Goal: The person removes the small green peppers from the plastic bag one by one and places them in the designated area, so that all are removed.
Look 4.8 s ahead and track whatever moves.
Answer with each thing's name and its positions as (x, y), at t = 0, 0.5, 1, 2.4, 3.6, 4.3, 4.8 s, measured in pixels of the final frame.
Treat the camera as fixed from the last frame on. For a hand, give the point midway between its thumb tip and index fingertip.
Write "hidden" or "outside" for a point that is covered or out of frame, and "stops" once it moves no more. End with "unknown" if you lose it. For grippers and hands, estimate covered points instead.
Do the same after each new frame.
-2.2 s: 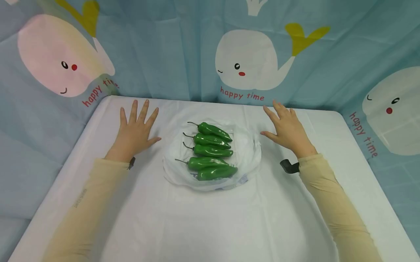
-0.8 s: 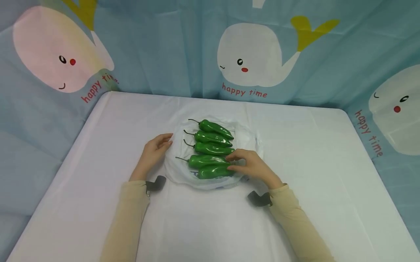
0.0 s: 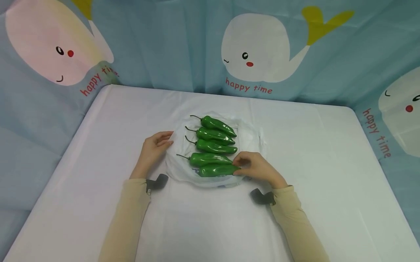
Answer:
green pepper: (218, 170) (218, 171) (222, 169) (228, 132) (254, 118) (265, 122) (261, 121)
left hand: (167, 137) (167, 138) (166, 137) (158, 138) stops
right hand: (229, 171) (229, 171) (233, 168) (240, 139) (262, 129) (271, 131) (265, 133)

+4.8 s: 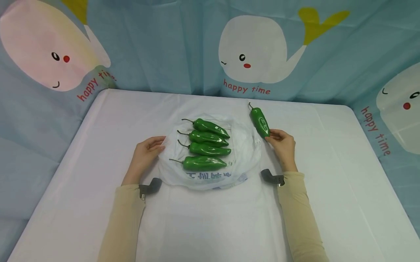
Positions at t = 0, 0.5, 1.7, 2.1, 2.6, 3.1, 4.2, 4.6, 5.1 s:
right hand: (265, 134) (262, 131) (263, 130) (263, 128) (255, 127) (237, 136) (209, 162) stops

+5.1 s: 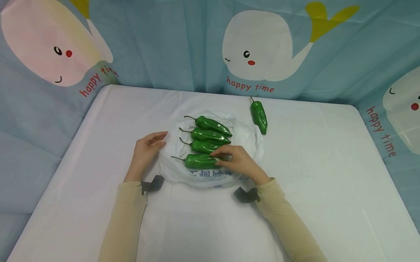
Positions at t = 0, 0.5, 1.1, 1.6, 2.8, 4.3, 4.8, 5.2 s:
green pepper: (205, 162) (203, 163) (204, 162) (203, 160) (210, 141) (231, 123) (241, 119) (250, 112)
right hand: (209, 161) (207, 166) (207, 167) (208, 165) (218, 149) (236, 132) (245, 126) (253, 120)

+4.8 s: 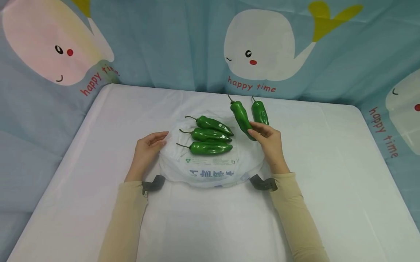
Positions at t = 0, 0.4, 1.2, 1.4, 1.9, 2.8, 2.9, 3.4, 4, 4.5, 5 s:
green pepper: (242, 119) (251, 112) (269, 112) (273, 113) (275, 120) (274, 121) (274, 121) (272, 118) stops
right hand: (246, 126) (255, 120) (272, 117) (275, 118) (278, 122) (275, 127) stops

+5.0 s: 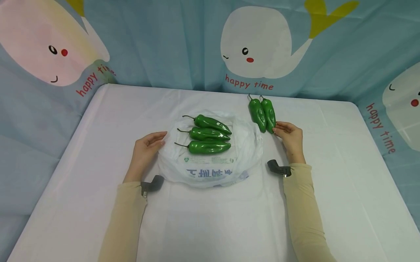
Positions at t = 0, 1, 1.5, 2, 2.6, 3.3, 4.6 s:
right hand: (272, 125) (276, 124) (275, 121) (265, 121) (231, 133) (217, 144) (212, 153)

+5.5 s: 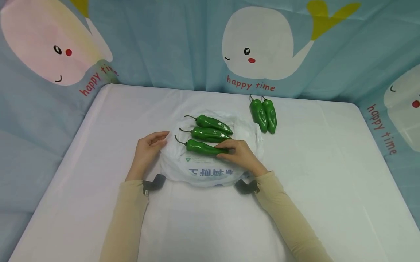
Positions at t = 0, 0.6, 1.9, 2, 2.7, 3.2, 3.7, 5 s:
green pepper: (205, 148) (206, 146) (215, 129) (216, 128) (225, 121) (231, 117) (235, 114) (249, 110)
right hand: (212, 153) (214, 150) (226, 137) (227, 136) (234, 130) (240, 126) (244, 124) (256, 121)

